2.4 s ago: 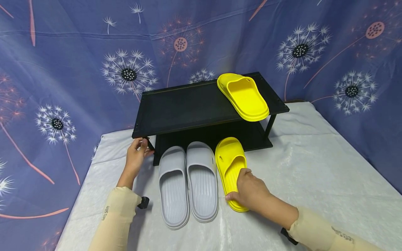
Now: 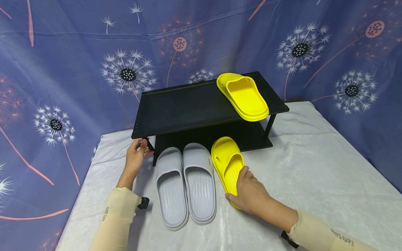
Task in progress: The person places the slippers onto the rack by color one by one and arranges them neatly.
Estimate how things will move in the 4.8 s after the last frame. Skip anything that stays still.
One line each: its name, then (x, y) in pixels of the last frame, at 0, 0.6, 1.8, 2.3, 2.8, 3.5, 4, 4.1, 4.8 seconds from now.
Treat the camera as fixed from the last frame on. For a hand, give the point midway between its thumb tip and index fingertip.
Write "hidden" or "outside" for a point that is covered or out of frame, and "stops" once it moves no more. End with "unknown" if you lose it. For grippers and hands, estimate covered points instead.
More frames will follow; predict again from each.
yellow slipper: (231, 172) (231, 171) (231, 169) (230, 169) (228, 169) (224, 168) (221, 168) (220, 168) (214, 166)

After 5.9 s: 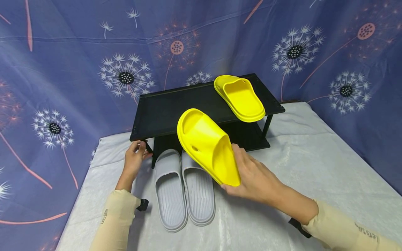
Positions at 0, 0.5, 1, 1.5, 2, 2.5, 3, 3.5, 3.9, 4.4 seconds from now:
yellow slipper: (210, 149) (211, 140) (211, 135) (212, 129) (212, 122) (212, 117) (209, 113) (205, 108) (203, 108) (202, 106)
right hand: (231, 168) (231, 161) (231, 155) (230, 149) (229, 139) (228, 131) (224, 124) (218, 116) (215, 115) (211, 113)

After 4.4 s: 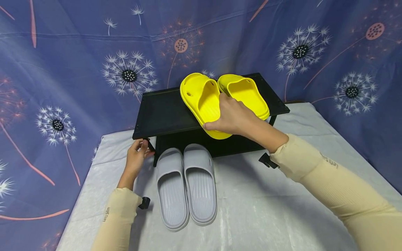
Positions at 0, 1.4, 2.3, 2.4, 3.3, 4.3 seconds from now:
right hand: (215, 112) (218, 105) (216, 106) (216, 106) (214, 107) (214, 110)

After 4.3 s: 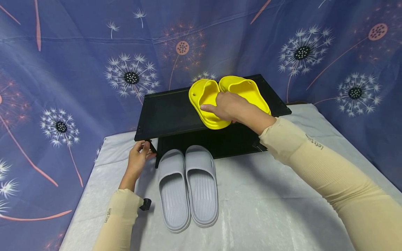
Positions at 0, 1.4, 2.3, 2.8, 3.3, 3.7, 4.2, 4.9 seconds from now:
right hand: (215, 111) (227, 102) (250, 100) (270, 94) (288, 93) (296, 97) (299, 103) (304, 107)

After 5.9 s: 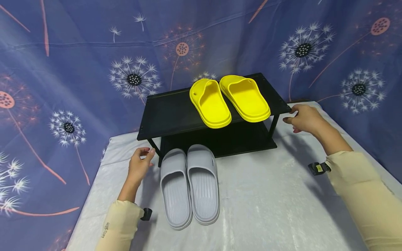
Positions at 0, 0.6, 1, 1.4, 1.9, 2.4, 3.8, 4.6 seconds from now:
left hand: (154, 149) (158, 153) (157, 156) (157, 160) (159, 168) (161, 173) (165, 185) (172, 188)
right hand: (293, 116) (285, 120) (281, 121) (278, 119) stops

